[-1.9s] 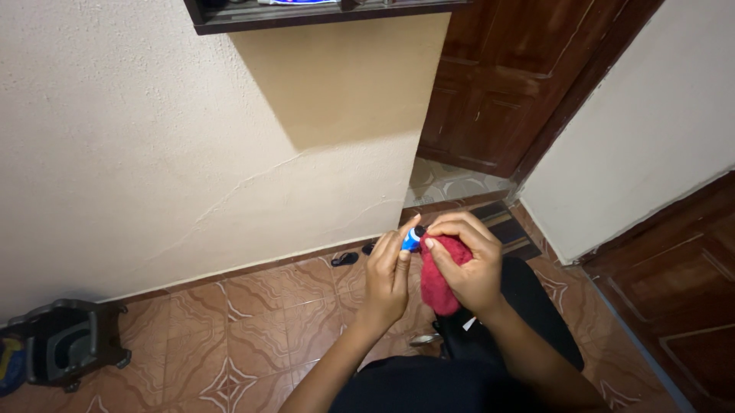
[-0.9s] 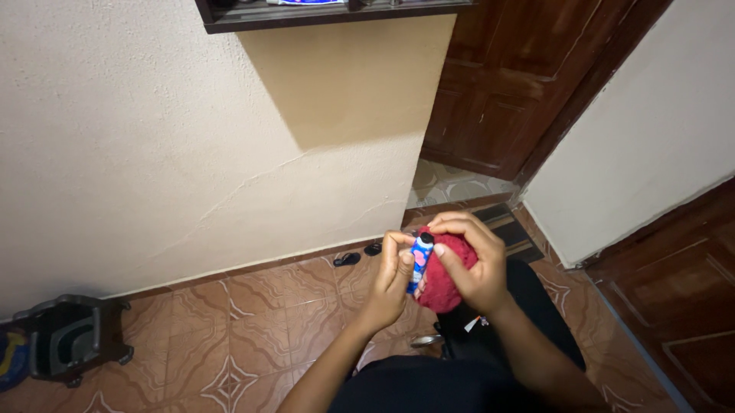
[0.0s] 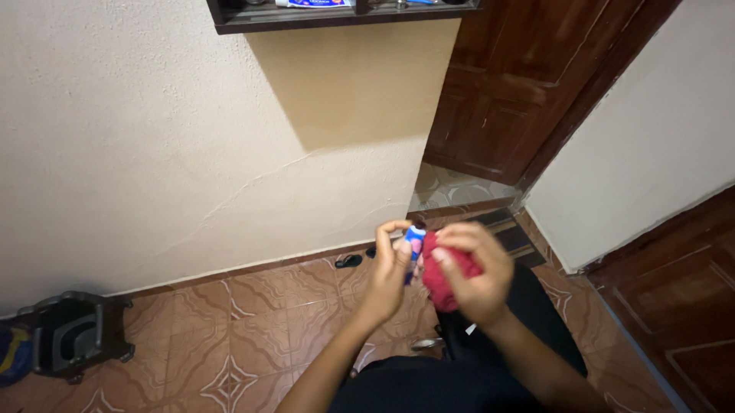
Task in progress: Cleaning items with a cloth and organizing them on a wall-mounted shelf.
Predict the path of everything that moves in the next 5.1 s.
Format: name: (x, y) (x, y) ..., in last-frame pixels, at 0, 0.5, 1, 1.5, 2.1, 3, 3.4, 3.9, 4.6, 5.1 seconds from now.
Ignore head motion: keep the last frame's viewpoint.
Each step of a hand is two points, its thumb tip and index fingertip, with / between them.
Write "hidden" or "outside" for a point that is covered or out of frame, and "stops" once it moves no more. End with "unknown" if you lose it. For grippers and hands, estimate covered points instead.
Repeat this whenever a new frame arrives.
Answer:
blue hand cream tube with black cap: (412, 248) (375, 226) (365, 241) (398, 235) (420, 239) (426, 233) (428, 237) (428, 239) (426, 237) (416, 231)
red cloth: (448, 273) (395, 246) (403, 288) (428, 285) (441, 279) (437, 283) (440, 285) (440, 288) (440, 287) (444, 282)
left hand: (407, 240)/(411, 229) (367, 229)/(391, 210) (339, 226)/(362, 210) (380, 245)/(381, 224) (403, 251)/(408, 240) (411, 252)/(416, 234) (406, 255)/(415, 239) (406, 256)/(417, 241) (401, 255)/(415, 241) (407, 256)/(403, 233)
right hand: (439, 252)/(442, 246) (389, 261)/(378, 238) (409, 267)/(405, 250) (435, 236)/(432, 225) (451, 220)/(442, 215) (434, 240)/(432, 230) (438, 243)/(434, 233) (439, 245)/(436, 238) (443, 243)/(443, 235) (460, 234)/(450, 228)

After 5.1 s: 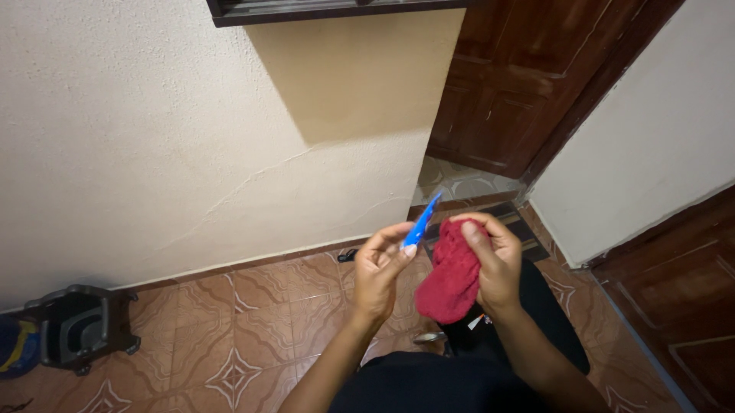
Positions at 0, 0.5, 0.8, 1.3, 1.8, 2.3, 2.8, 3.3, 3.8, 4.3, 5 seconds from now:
blue hand cream tube with black cap: (421, 224) (422, 224) (428, 227) (430, 232) (442, 234) (435, 236) (436, 238) (438, 237) (446, 238) (446, 236) (400, 223)
red cloth: (450, 274) (451, 257) (436, 255) (465, 232) (451, 286) (454, 280) (456, 280) (458, 281) (464, 281) (463, 280) (415, 265)
left hand: (413, 248)/(409, 226) (412, 249)/(396, 230) (410, 255)/(400, 238) (417, 257)/(405, 242) (431, 263)/(411, 247) (432, 262)/(406, 246) (436, 263)/(411, 247) (438, 263)/(414, 245) (443, 264)/(420, 244) (443, 262)/(422, 241) (396, 248)/(374, 227)
right hand: (467, 226)/(456, 220) (464, 250)/(481, 226) (424, 267)/(433, 253) (470, 216)/(473, 203) (465, 236)/(455, 241) (457, 231)/(451, 237) (456, 231)/(450, 233) (458, 232)/(453, 235) (465, 233)/(458, 234) (466, 232)/(460, 234) (415, 224)/(413, 221)

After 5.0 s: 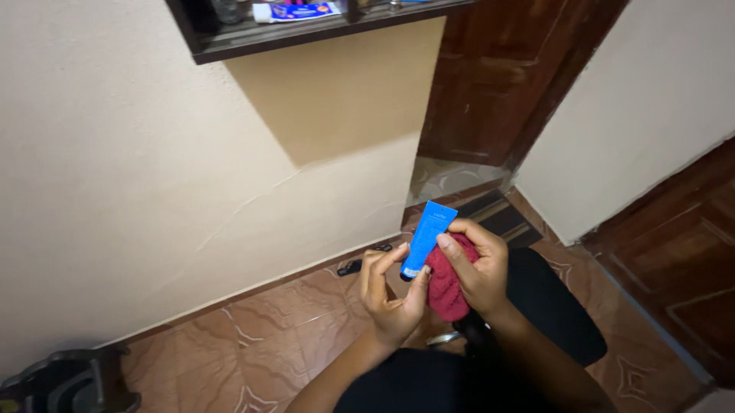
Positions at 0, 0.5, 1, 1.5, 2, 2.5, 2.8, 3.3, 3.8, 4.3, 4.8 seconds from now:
blue hand cream tube with black cap: (427, 239) (377, 240) (369, 228) (388, 182) (422, 150) (397, 115) (379, 94) (280, 41) (243, 28) (239, 27) (243, 20)
red cloth: (448, 280) (400, 280) (392, 268) (379, 215) (447, 133) (425, 130) (389, 110) (296, 67) (276, 82) (267, 80) (267, 81)
left hand: (425, 265)/(403, 246) (378, 267)/(353, 251) (371, 256)/(351, 236) (367, 207)/(375, 193) (407, 157)/(416, 149) (371, 119)/(385, 117) (352, 93)/(368, 97) (265, 55)/(245, 37) (234, 36)/(212, 22) (228, 36)/(200, 28) (219, 30)/(195, 31)
right hand: (442, 238)/(439, 234) (390, 237)/(388, 233) (381, 226)/(380, 224) (380, 201)/(381, 190) (443, 113)/(450, 104) (415, 123)/(419, 101) (387, 96)/(386, 78) (295, 52)/(289, 25) (265, 70)/(257, 13) (258, 69)/(255, 16) (260, 68)/(260, 13)

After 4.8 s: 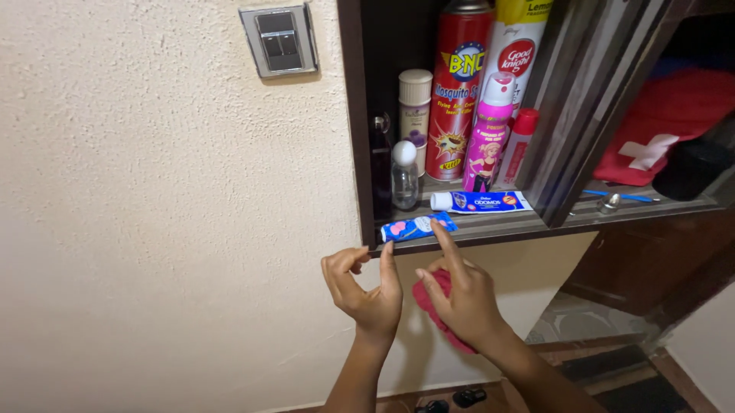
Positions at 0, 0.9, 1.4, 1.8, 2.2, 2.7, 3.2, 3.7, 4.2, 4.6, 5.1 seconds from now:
red cloth: (431, 298) (453, 313) outside outside outside outside outside outside outside outside outside
left hand: (389, 243)/(367, 250) (414, 265)/(397, 272) (634, 362)/(623, 352) outside outside outside outside outside outside outside outside
right hand: (421, 274)/(437, 221) (445, 289)/(480, 236) (696, 376)/(729, 340) outside outside outside outside outside outside outside outside

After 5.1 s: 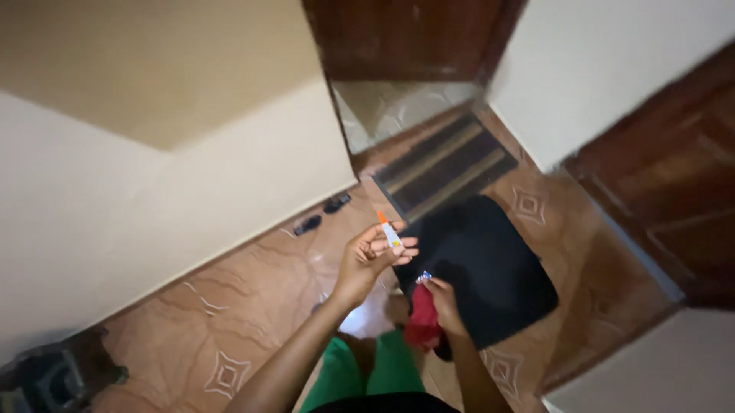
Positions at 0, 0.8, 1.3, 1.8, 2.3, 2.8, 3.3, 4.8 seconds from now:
red cloth: (423, 319) (309, 269) (200, 270) (123, 206) (150, 221) (172, 216) (183, 214) (191, 223)
small white glue tube with orange cap: (390, 234) (220, 214) (114, 230) (74, 220) (93, 220) (88, 219) (78, 236) (78, 211)
small blue and white trinket: (424, 278) (332, 191) (243, 193) (186, 175) (194, 183) (193, 175) (186, 182) (162, 175)
left hand: (398, 247)/(401, 224) (242, 224)/(244, 202) (139, 225)/(148, 222) (113, 196)/(118, 201) (133, 200)/(138, 199) (128, 196)/(136, 194) (118, 201)/(123, 192) (131, 193)/(140, 184)
right hand: (423, 281)/(418, 282) (305, 218)/(301, 216) (186, 218)/(186, 219) (139, 153)/(128, 144) (131, 176)/(128, 160) (143, 181)/(147, 169) (162, 161)/(149, 141) (183, 151)/(166, 155)

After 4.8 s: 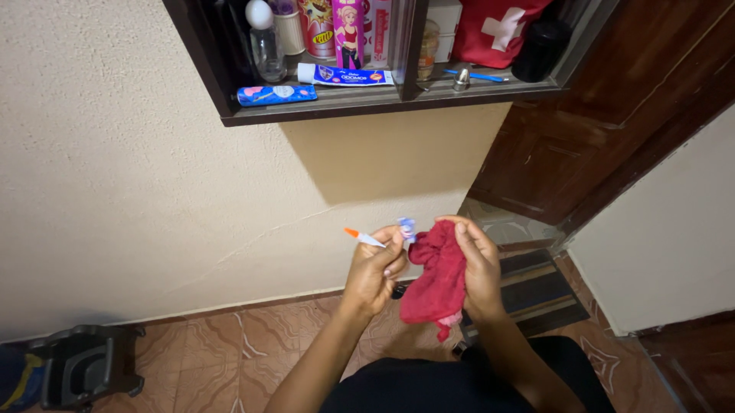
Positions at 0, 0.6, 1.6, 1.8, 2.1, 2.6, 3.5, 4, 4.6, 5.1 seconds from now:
red cloth: (436, 278) (443, 294) (460, 196) (454, 161) (448, 162) (447, 164) (448, 216) (423, 252) (442, 268) (467, 252)
small white glue tube with orange cap: (364, 237) (367, 232) (368, 228) (366, 231) (356, 236) (378, 231) (422, 233) (427, 210) (419, 223) (423, 192)
small blue and white trinket: (407, 229) (399, 233) (454, 138) (451, 99) (438, 99) (447, 88) stops
left hand: (399, 237)/(406, 233) (390, 239)/(391, 244) (390, 237)/(389, 229) (386, 243)/(386, 235) (376, 249)/(376, 238) (391, 248)/(402, 234) (424, 249)/(417, 259) (410, 243)/(400, 231) (422, 226)/(417, 218) (403, 181)/(400, 175)
right hand: (460, 225)/(440, 221) (450, 245)/(436, 249) (463, 152)/(466, 139) (458, 109)/(462, 98) (447, 107)/(453, 95) (432, 141)/(448, 100) (465, 177)/(460, 152) (422, 227)/(420, 207) (425, 249)/(428, 217) (463, 225)/(462, 205)

